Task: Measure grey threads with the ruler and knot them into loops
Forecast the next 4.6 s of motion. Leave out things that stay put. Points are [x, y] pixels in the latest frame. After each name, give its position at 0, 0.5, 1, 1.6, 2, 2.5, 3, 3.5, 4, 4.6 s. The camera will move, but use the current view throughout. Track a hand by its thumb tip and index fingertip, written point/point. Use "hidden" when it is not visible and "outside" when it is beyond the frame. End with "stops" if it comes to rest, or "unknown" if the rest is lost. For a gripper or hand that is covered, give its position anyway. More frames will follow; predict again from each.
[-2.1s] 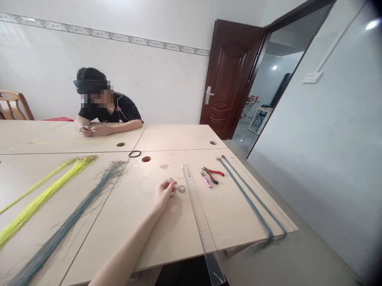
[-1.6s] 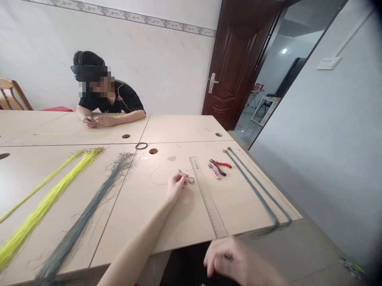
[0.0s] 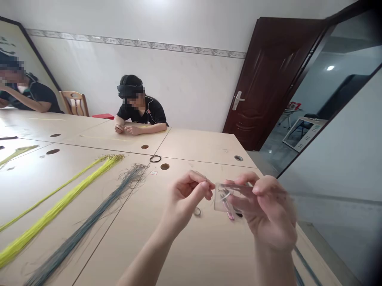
clear plastic ruler: [269, 203] [275, 192] [257, 184] [255, 177] [251, 173] [246, 168] [239, 161] [231, 152] [224, 145] [226, 153]
single thin grey thread: [211, 189] [223, 189] [219, 184] [220, 187] [220, 187] [219, 186] [219, 186] [219, 186] [219, 187] [200, 175]
left hand: [207, 181]/[207, 190] [223, 190]/[225, 198] [222, 188]/[226, 195] [221, 192]/[227, 197] [220, 191]/[226, 196] [221, 193]/[229, 196] [221, 191]/[229, 197] [221, 192]/[229, 200] [220, 192]/[228, 198] [202, 177]/[206, 184]
right hand: [259, 191]/[258, 196] [260, 198]/[267, 192] [249, 192]/[255, 193] [252, 187]/[262, 186] [254, 188]/[263, 187] [251, 186]/[262, 186] [252, 186]/[262, 188] [250, 185]/[261, 189] [250, 184]/[262, 191] [221, 180]/[225, 192]

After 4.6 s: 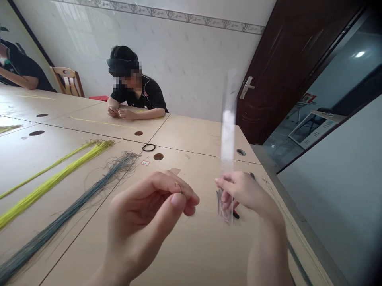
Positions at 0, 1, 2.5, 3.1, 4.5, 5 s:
clear plastic ruler: [227, 151] [188, 180] stops
single thin grey thread: [180, 188] [195, 196] [215, 199] [215, 204] [218, 209] [219, 209]
left hand: [183, 191]/[187, 208] [191, 191]/[197, 205] [204, 195]/[211, 202] [207, 202]/[212, 214] [209, 208]/[213, 221] [207, 209]/[211, 221]
right hand: [217, 181]/[220, 196] [204, 177]/[209, 188] [221, 201]/[219, 209] [219, 201]/[216, 206] [226, 208]/[220, 199] [224, 206]/[219, 205]

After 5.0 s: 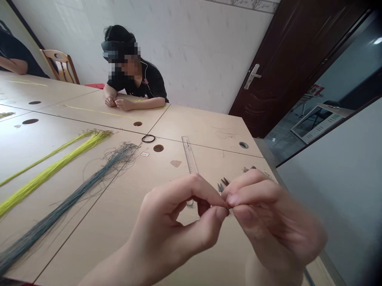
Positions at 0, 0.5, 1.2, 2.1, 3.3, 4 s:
single thin grey thread: [230, 208] [230, 207] [230, 208] [253, 228] [235, 208] [235, 208]
left hand: [215, 207]/[220, 222] [215, 203]/[224, 212] [217, 205]/[225, 218] [228, 245]/[252, 259] [222, 207]/[235, 218] [221, 208]/[236, 217]
right hand: [235, 204]/[231, 205] [239, 204]/[230, 211] [233, 204]/[234, 218] [255, 182]/[257, 211] [234, 197]/[252, 229] [233, 198]/[252, 230]

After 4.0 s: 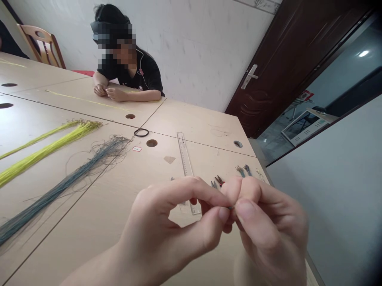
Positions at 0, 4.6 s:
left hand: [217, 208]/[234, 218] [212, 204]/[223, 220]
right hand: [231, 198]/[250, 232] [245, 197]/[230, 202]

